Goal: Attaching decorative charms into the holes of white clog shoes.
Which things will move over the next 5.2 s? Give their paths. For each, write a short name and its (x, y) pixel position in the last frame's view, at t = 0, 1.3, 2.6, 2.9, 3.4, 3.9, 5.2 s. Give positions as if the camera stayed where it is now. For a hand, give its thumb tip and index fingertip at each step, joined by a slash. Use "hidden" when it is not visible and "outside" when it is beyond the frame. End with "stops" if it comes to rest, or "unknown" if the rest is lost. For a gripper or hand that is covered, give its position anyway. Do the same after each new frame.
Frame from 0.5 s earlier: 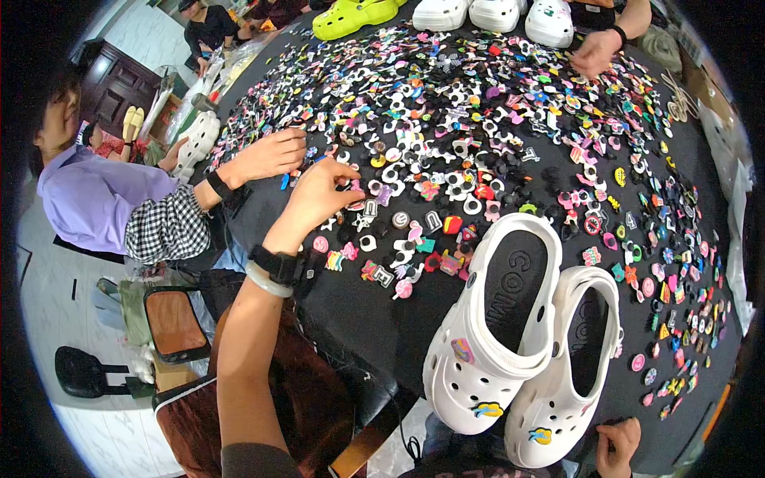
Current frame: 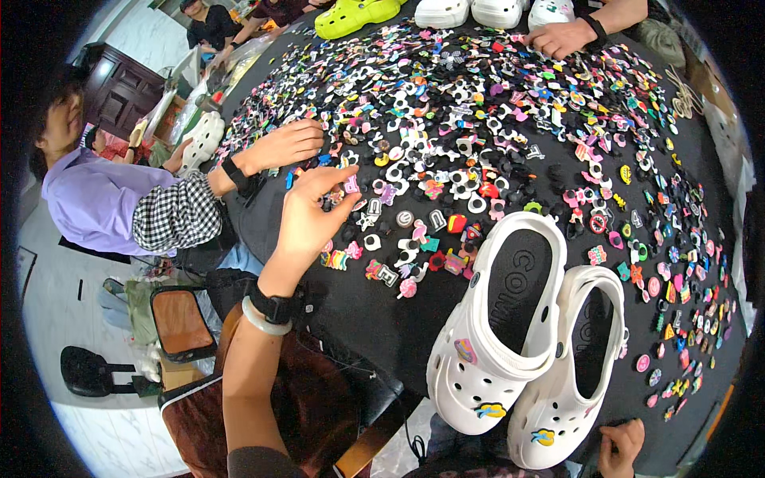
small pink charm: (350, 184) (386, 312) (421, 358) (367, 273) (384, 245) stops
small purple charm: (388, 194) (388, 194) (388, 194) (388, 194) (388, 194) (388, 192) (471, 363)
left hand: (356, 198)/(353, 169) (385, 320)/(381, 298) (426, 359)/(407, 357) (364, 275)/(352, 272) (382, 256)/(372, 242) (384, 198)/(392, 180) (455, 363)/(457, 343)

